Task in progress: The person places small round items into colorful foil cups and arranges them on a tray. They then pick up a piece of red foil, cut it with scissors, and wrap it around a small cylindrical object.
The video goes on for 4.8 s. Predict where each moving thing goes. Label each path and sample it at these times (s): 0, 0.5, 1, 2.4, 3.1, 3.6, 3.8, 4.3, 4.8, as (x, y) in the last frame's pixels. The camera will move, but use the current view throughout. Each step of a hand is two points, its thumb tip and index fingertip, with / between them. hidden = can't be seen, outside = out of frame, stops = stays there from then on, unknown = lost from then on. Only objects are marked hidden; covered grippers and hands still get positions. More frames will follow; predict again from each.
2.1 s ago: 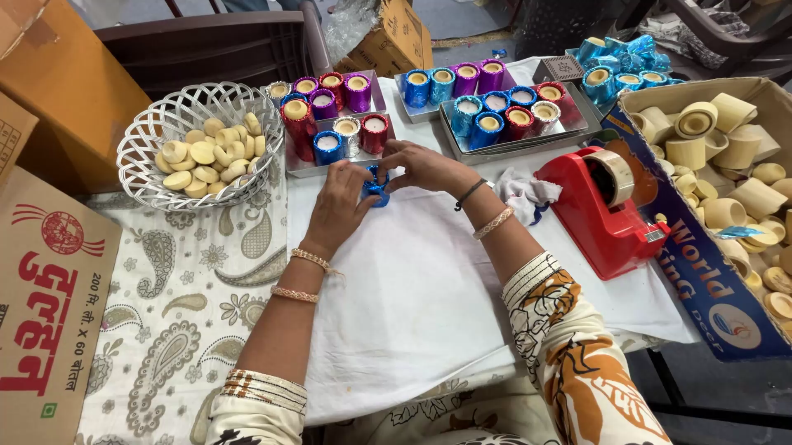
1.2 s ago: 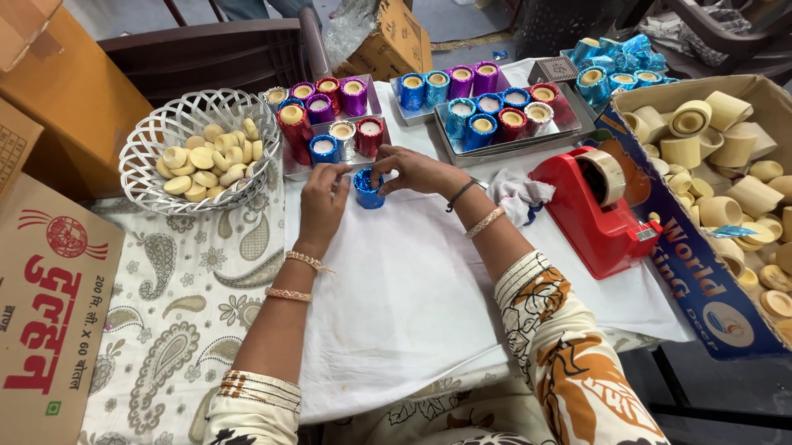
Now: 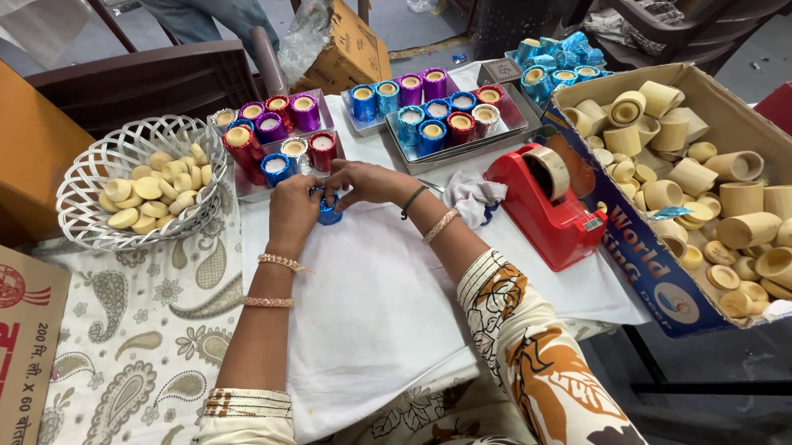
left hand: (320, 190)/(319, 184) (309, 189)/(315, 184) (314, 188)/(313, 182) (333, 211)/(329, 196) (333, 205)/(328, 194) (330, 187)/(331, 178) (326, 191)/(327, 179) (327, 190)/(325, 179) (337, 196)/(329, 197)
right hand: (337, 214)/(331, 204) (337, 211)/(330, 201) (321, 186)/(321, 180) (342, 206)/(341, 194) (344, 203)/(340, 194) (347, 205)/(340, 197) (346, 203)/(335, 194) (335, 184)/(337, 175) (339, 185)/(343, 173)

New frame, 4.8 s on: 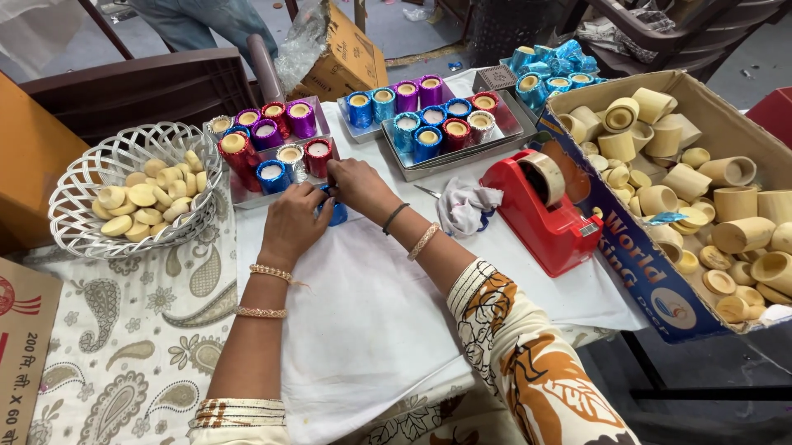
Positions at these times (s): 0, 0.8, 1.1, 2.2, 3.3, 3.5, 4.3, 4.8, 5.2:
left hand: (331, 201)/(324, 202) (330, 204)/(322, 202) (308, 198)/(315, 191) (316, 209)/(319, 202) (321, 210)/(320, 197) (323, 211)/(319, 200) (329, 214)/(317, 188) stops
right hand: (333, 190)/(337, 178) (329, 187)/(331, 182) (328, 185)/(332, 178) (341, 209)/(329, 195) (338, 206)/(332, 198) (339, 206)/(332, 199) (341, 201)/(336, 200) (341, 210)/(332, 196) (349, 216)/(329, 194)

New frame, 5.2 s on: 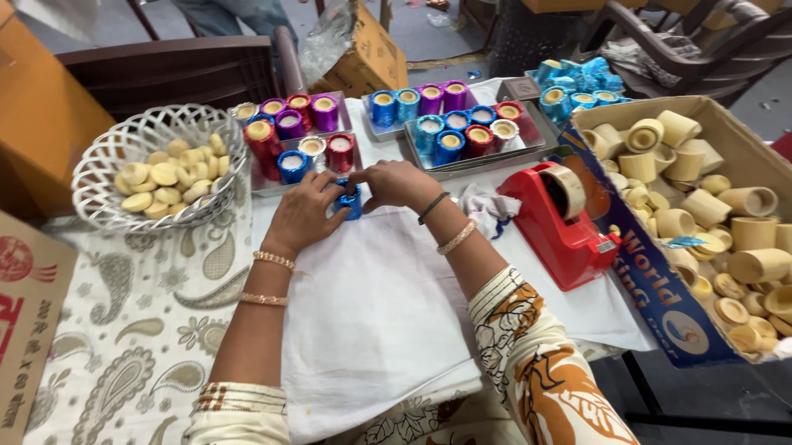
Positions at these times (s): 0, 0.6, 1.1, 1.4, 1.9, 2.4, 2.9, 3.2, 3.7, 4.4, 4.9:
left hand: (346, 211)/(340, 193) (345, 212)/(341, 189) (343, 211)/(338, 191) (346, 211)/(339, 193) (338, 202)/(331, 187) (199, 181)/(197, 203) (206, 185)/(202, 201) (154, 157)/(184, 171) (204, 168)/(215, 191) (225, 192)/(214, 203) (178, 164)/(174, 175)
right hand: (366, 214)/(349, 190) (363, 219)/(343, 187) (362, 214)/(342, 192) (358, 188)/(348, 179) (357, 209)/(348, 200) (356, 205)/(351, 199) (356, 205)/(352, 201) (355, 204)/(351, 200) stops

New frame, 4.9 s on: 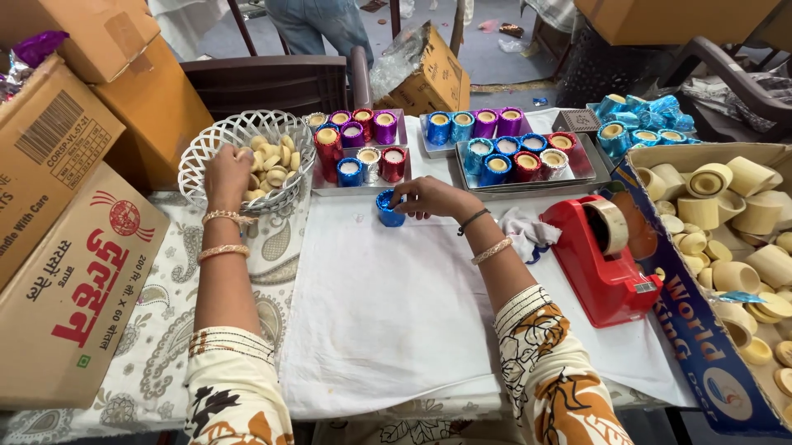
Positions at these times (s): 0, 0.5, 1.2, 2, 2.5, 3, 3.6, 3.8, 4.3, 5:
small wooden disc: hidden hidden hidden hidden hidden (275, 130) (388, 187) (388, 179) (393, 177) (381, 167)
white wiping rag: (527, 232) (527, 232) (527, 232) (527, 232) (527, 232) (527, 232) (527, 232) (527, 232) (528, 214) (393, 166)
left hand: (250, 154)/(246, 164) (276, 189)/(267, 167) (268, 165)/(270, 151) (277, 172)/(267, 168) (276, 151)/(262, 157) (281, 141)/(271, 136) (388, 202)/(383, 189) (389, 195)/(384, 180) (399, 191)/(397, 165) (403, 193)/(387, 150)
right hand: (395, 209)/(393, 209) (395, 210)/(394, 209) (394, 213)/(394, 212) (397, 220)/(395, 217) (394, 222)/(395, 219) (396, 218)/(397, 216) (418, 193)/(413, 185) (472, 190)/(482, 179) (541, 207)/(542, 202) (394, 195)/(387, 178)

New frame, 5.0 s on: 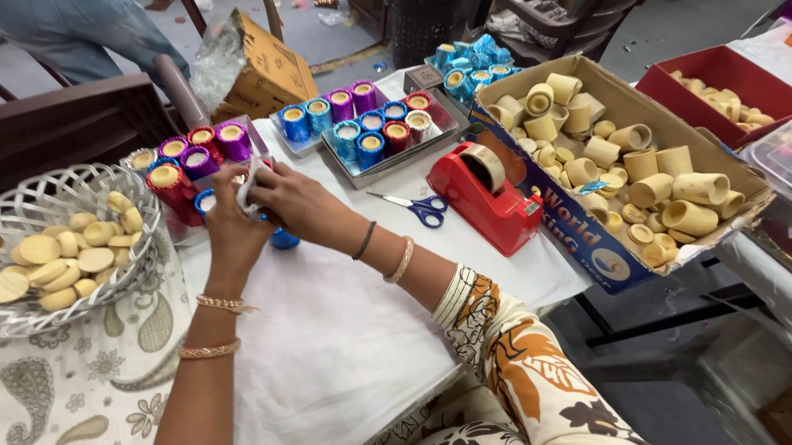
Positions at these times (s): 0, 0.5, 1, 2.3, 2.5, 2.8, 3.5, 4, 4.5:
small wooden disc: (243, 188) (229, 184) hidden (273, 219) (273, 221) (276, 222) (279, 224) (276, 221) (273, 220)
white wiping rag: (251, 185) (250, 180) (246, 176) (339, 242) stops
left hand: (280, 207)/(241, 169) (264, 204)/(230, 170) (266, 203)/(254, 180) (275, 226)/(266, 209) (265, 219)/(263, 208) (261, 225)/(264, 216) (266, 233)/(266, 224) stops
right hand: (271, 212)/(255, 198) (270, 204)/(250, 183) (269, 197)/(261, 168) (295, 211)/(283, 207) (290, 216)/(279, 214) (293, 218)/(276, 217) (295, 220)/(278, 217) (299, 232)/(276, 223) (307, 236)/(272, 221)

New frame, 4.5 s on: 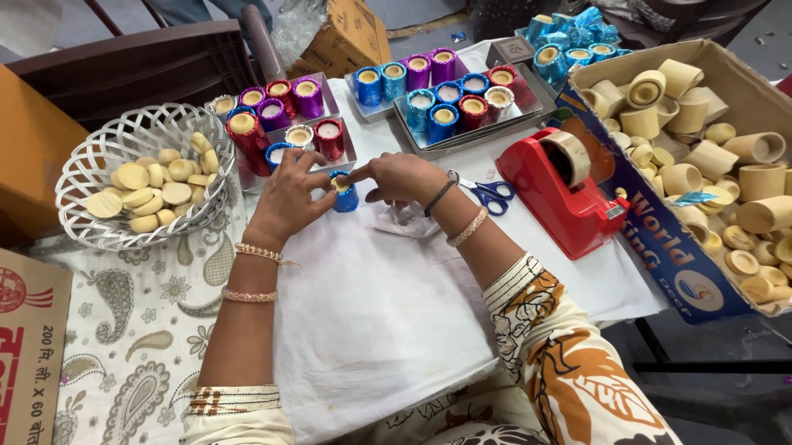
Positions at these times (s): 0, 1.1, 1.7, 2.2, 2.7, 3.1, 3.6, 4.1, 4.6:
blue foil-wrapped cup: (343, 194) (359, 178) (393, 122) (397, 122) (395, 123) (369, 119) (337, 145) (335, 145) (318, 85)
small wooden disc: (340, 183) (358, 170) (394, 112) (399, 112) (396, 111) (370, 107) (337, 131) (333, 132) (319, 71)
left hand: (334, 195)/(329, 191) (314, 172)/(321, 192) (325, 180)/(328, 196) (337, 186)/(334, 196) (394, 233)/(397, 250) (387, 229)/(389, 246) (387, 229)/(389, 245) (362, 224)/(353, 244) (333, 214)/(329, 236)
right hand: (370, 204)/(339, 184) (356, 193)/(351, 158) (381, 135)/(394, 100) (388, 137)/(406, 100) (387, 120)/(404, 97) (366, 127)/(384, 99) (333, 154)/(345, 124) (332, 156)/(340, 124) (312, 88)/(327, 65)

